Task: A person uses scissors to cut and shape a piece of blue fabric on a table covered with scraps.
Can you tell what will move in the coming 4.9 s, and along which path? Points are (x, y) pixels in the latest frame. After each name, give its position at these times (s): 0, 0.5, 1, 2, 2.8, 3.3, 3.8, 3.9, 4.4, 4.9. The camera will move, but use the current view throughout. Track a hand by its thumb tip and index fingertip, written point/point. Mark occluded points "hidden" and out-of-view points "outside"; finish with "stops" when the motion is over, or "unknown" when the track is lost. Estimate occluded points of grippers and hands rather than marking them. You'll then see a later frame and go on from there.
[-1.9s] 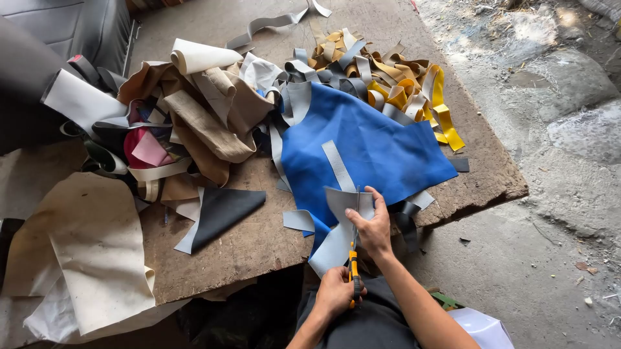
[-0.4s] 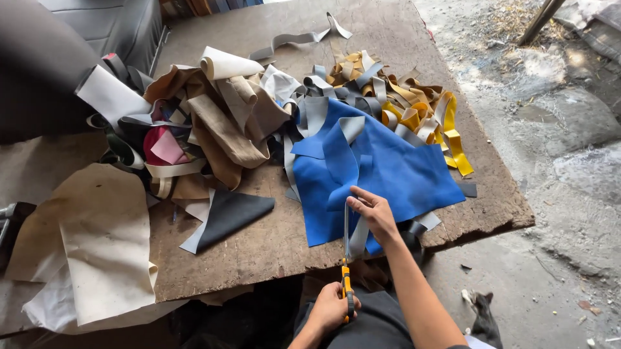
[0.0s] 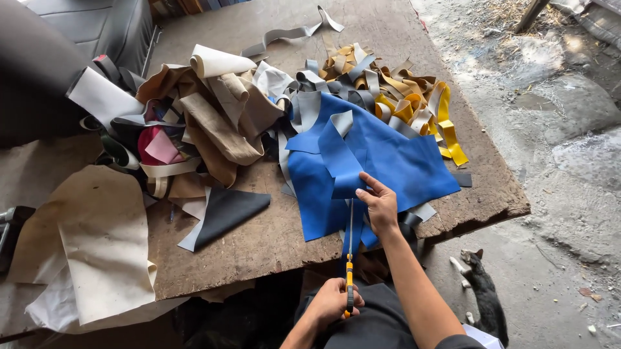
narrow blue fabric strip with grey backing: (342, 167) (334, 184) (332, 186) (333, 194) (323, 190) (334, 199) (344, 194) (343, 194) (341, 198) (333, 205)
left hand: (361, 302)/(357, 295) (359, 289)/(358, 290) (357, 291)/(358, 293) (357, 297)/(360, 298) (356, 294)/(356, 295) (357, 297)/(359, 297) (357, 300)/(354, 300) (356, 298)/(354, 295) (356, 297)/(356, 294) (356, 289)/(357, 289)
right hand: (356, 191)/(360, 174) (343, 227)/(338, 197) (341, 230)/(340, 203) (343, 233)/(339, 199) (335, 222)/(333, 200) (346, 220)/(338, 190) (355, 212)/(359, 177) (355, 219)/(357, 179) (352, 222)/(355, 185) (343, 243)/(347, 197)

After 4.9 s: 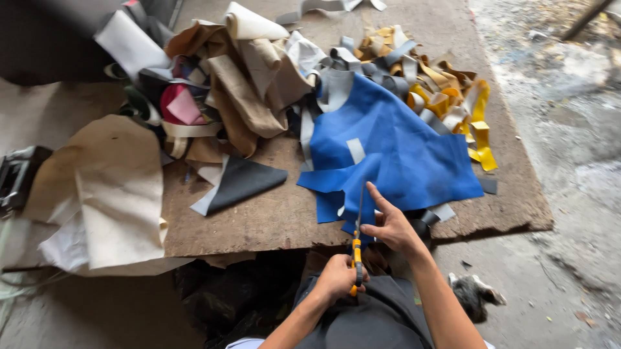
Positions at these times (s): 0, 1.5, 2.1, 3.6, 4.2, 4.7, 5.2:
orange and black scissors: (357, 244) (358, 248) (337, 251) (342, 249) (339, 243) (335, 236) (310, 211)
narrow blue fabric strip with grey backing: (353, 189) (348, 209) (378, 188) (364, 202) (355, 207) (354, 210) (349, 226)
left hand: (365, 275)/(365, 275) (360, 278)/(361, 278) (329, 281)/(321, 275) (348, 279)/(341, 275) (350, 273)/(346, 267) (346, 266)/(342, 259) (331, 234)/(325, 228)
right hand: (359, 228)/(368, 183) (347, 223)/(360, 202) (381, 180)/(394, 189) (363, 206)/(364, 203) (350, 214)/(354, 212) (348, 218)/(356, 222) (336, 233)/(338, 235)

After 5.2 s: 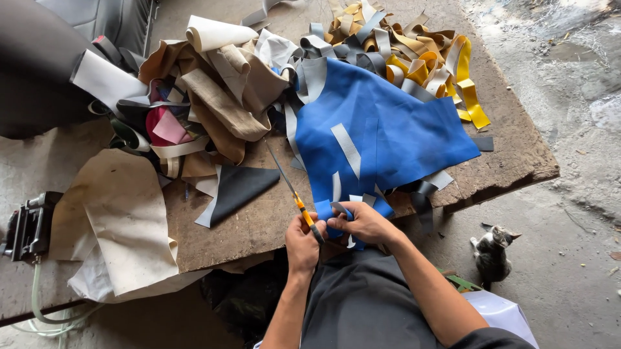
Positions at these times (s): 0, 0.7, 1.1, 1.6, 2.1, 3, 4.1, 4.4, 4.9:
orange and black scissors: (300, 204) (247, 152) (338, 241) (349, 237) (341, 240) (337, 242) (350, 235) (346, 235) (342, 233)
narrow blue fabric strip with grey backing: (340, 211) (330, 201) (343, 201) (343, 190) (339, 208) (333, 211) (349, 192) (348, 198) (347, 202)
left hand: (325, 222)/(318, 218) (280, 164)/(276, 165) (352, 265)/(352, 271) (371, 257)/(380, 268) (365, 256)/(371, 258) (361, 254)/(368, 258) (371, 261)/(374, 261) (368, 259)/(372, 260) (363, 256)/(365, 259)
right hand: (327, 220)/(330, 222) (331, 207)/(338, 212) (344, 198)/(354, 207) (346, 190)/(343, 180) (338, 223)/(339, 210) (335, 228)/(337, 233) (338, 194)/(350, 196) (336, 205)/(347, 210) (339, 214)/(350, 217)

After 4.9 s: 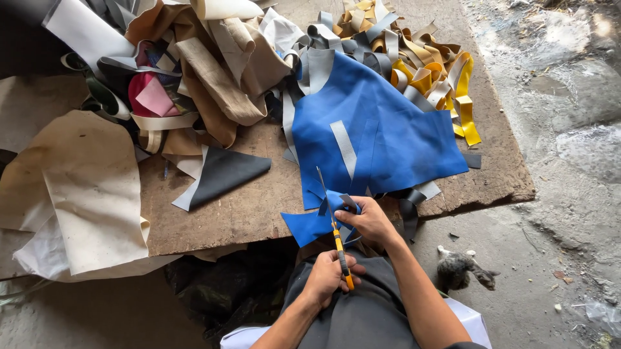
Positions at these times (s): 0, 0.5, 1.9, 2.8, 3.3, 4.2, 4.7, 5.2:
orange and black scissors: (337, 234) (282, 230) (205, 182) (223, 176) (233, 186) stops
large blue fabric sheet: (373, 130) (373, 130) (373, 130) (371, 143) (372, 139) (372, 151) (377, 164) (371, 163)
narrow blue fabric strip with grey backing: (339, 202) (380, 157) (329, 22) (307, 75) stops
left hand: (353, 259)/(354, 261) (299, 242)/(306, 239) (221, 200)/(217, 203) (226, 197)/(221, 200) (318, 195)/(305, 198) (339, 210)/(343, 219) unknown
right hand: (334, 214)/(345, 218) (386, 162)/(384, 167) outside (384, 181)/(384, 189) (388, 181)/(382, 191) (407, 191)/(397, 187) (446, 177)/(441, 185) (437, 159)/(434, 159)

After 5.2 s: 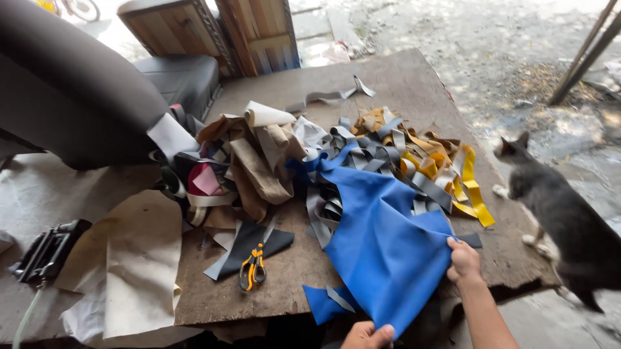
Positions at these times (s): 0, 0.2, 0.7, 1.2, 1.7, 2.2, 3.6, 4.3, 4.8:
orange and black scissors: (257, 255) (257, 255) (257, 255) (257, 255) (257, 255) (258, 256) (331, 303) (319, 318) (319, 314)
large blue fabric sheet: (382, 238) (384, 238) (395, 245) (421, 176) (337, 192) (338, 211) stops
left hand: (394, 326)/(391, 341) (395, 332)/(398, 346) (352, 281)/(378, 291) (342, 156)/(346, 160) (298, 253)/(297, 253) (253, 280)/(240, 275) (342, 330)/(351, 327) outside/(363, 340) outside/(365, 345)
right hand: (448, 237)/(446, 237) (440, 257)/(428, 252) (436, 322)/(423, 313) (490, 158)/(492, 160) (403, 234)/(402, 238) (386, 288)/(386, 288) (356, 327)/(351, 313) (369, 345)/(375, 322) (367, 341)/(366, 327)

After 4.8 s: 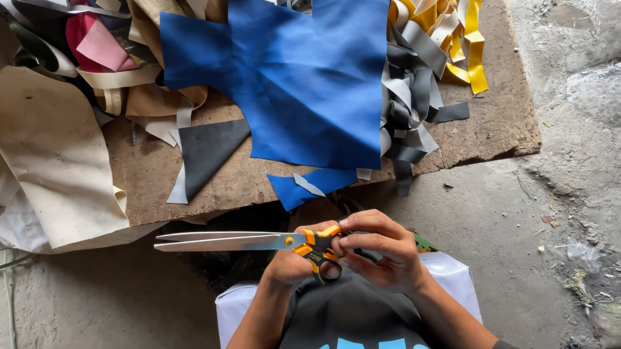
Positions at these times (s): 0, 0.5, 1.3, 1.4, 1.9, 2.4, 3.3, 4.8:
orange and black scissors: (286, 241) (290, 226) (298, 221) (299, 221) (299, 220) (333, 211) (366, 230) (362, 223)
left hand: (338, 271)/(341, 253) (333, 277)/(341, 256) (332, 285)/(341, 268) (332, 285)/(341, 268) (336, 292)/(347, 264) (348, 241)/(343, 249) (376, 255)/(382, 270) (368, 250)/(365, 256)
right hand: (345, 257)/(344, 242) (354, 247)/(345, 241) (348, 249)/(348, 249) (348, 245)/(350, 250) (349, 247)/(350, 251) (377, 178)/(387, 163) (384, 159)/(387, 140) (373, 181)/(374, 183)

